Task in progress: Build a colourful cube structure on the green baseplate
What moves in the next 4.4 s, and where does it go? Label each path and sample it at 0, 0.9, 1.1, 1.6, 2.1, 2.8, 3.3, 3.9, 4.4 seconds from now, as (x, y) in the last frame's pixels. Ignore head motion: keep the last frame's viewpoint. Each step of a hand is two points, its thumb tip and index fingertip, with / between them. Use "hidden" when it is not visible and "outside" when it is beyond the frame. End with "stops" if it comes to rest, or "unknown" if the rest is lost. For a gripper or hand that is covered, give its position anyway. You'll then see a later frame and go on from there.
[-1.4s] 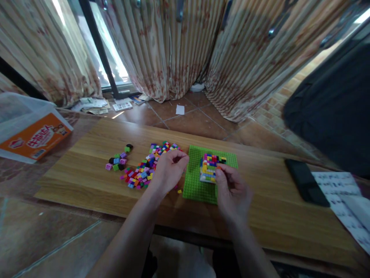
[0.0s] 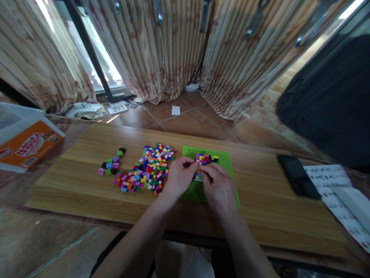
small yellow brick: (173, 193) (173, 193) (173, 193) (173, 193) (173, 193) (173, 193) (186, 182) (203, 168) (203, 167)
left hand: (199, 164)/(198, 167) (199, 167)/(199, 171) (198, 167)/(199, 171) (199, 167)/(199, 169) (199, 166)/(199, 168) (170, 150)/(170, 155) (170, 154)/(171, 157) (185, 161)/(186, 166) (194, 165)/(196, 171)
right hand: (203, 170)/(197, 169) (205, 170)/(201, 168) (204, 170)/(201, 167) (205, 170)/(201, 166) (206, 170)/(202, 166) (178, 187)/(173, 187) (174, 193)/(167, 192) (207, 171)/(204, 170) (208, 170)/(203, 170)

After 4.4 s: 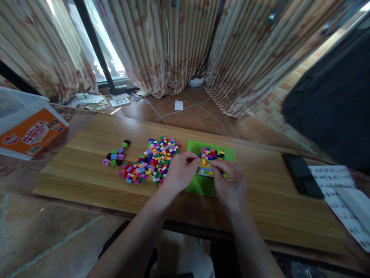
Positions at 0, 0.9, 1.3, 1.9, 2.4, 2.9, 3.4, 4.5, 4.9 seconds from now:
left hand: (199, 160)/(201, 165) (201, 162)/(205, 165) (203, 161)/(204, 164) (206, 161)/(202, 162) (207, 158)/(203, 161) (177, 139)/(176, 146) (165, 138)/(163, 144) (182, 148)/(182, 152) (198, 160)/(202, 163)
right hand: (214, 165)/(209, 165) (213, 166)/(211, 164) (211, 165)/(208, 163) (214, 166)/(209, 162) (218, 165)/(213, 161) (212, 166)/(207, 163) (174, 181)/(170, 180) (202, 168)/(199, 166) (224, 163)/(218, 161)

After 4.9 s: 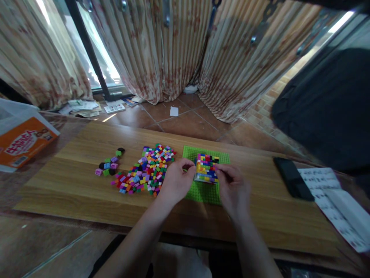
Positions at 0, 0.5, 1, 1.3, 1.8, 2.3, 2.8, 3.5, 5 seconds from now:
left hand: (194, 167)/(197, 170) (196, 169)/(199, 171) (195, 170)/(200, 172) (196, 170)/(200, 172) (196, 170)/(200, 172) (196, 170)/(201, 172) (195, 171)/(198, 171) (163, 149)/(162, 150) (171, 151)/(170, 152)
right hand: (219, 170)/(214, 167) (210, 171)/(206, 167) (211, 171)/(206, 166) (210, 171)/(204, 166) (210, 170)/(204, 165) (210, 170)/(204, 166) (212, 170)/(206, 166) (171, 192)/(166, 192) (211, 173)/(209, 170)

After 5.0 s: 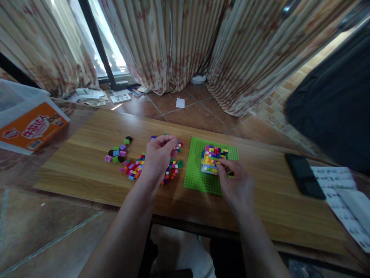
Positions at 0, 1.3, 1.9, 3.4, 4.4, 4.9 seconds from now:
small dark purple brick: hidden hidden hidden hidden (228, 158) (221, 162)
right hand: (219, 164)/(216, 162) (220, 164)/(217, 164) (219, 165)/(215, 165) (180, 174)/(176, 173) (231, 162)/(227, 159) (223, 166)/(219, 163)

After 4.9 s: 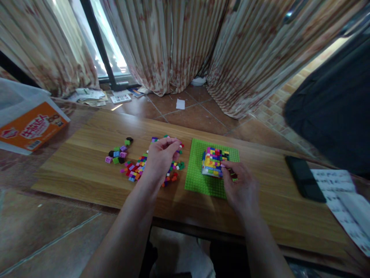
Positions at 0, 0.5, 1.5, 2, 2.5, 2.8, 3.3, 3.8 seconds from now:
left hand: (184, 142)/(182, 145) (183, 142)/(181, 144) (184, 142)/(181, 144) (187, 144)/(184, 145) (179, 140)/(176, 142) (171, 137)/(169, 140) (112, 136)/(113, 133) (97, 138)/(94, 134)
right hand: (224, 168)/(220, 165) (224, 168)/(221, 164) (224, 167)/(219, 167) (222, 166)/(217, 169) (213, 171)/(208, 169) (189, 176)/(185, 173) (181, 174)/(180, 166) (168, 170)/(167, 160)

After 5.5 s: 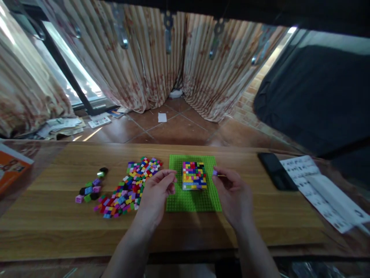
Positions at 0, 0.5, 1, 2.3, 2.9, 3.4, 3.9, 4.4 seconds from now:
small light purple brick: (214, 173) (208, 174) (193, 176) (186, 185) stops
left hand: (177, 174)/(176, 174) (181, 176)/(182, 178) (174, 177)/(176, 178) (178, 182)/(182, 182) (181, 182)/(187, 184) (184, 180)/(187, 185) (184, 180)/(185, 185) (174, 174)/(176, 181)
right hand: (215, 175)/(213, 169) (206, 177)/(207, 172) (191, 180)/(194, 174) (189, 187)/(186, 184) (190, 184)/(188, 181) (189, 184)/(187, 182) (189, 183)/(185, 185) (198, 181)/(196, 181)

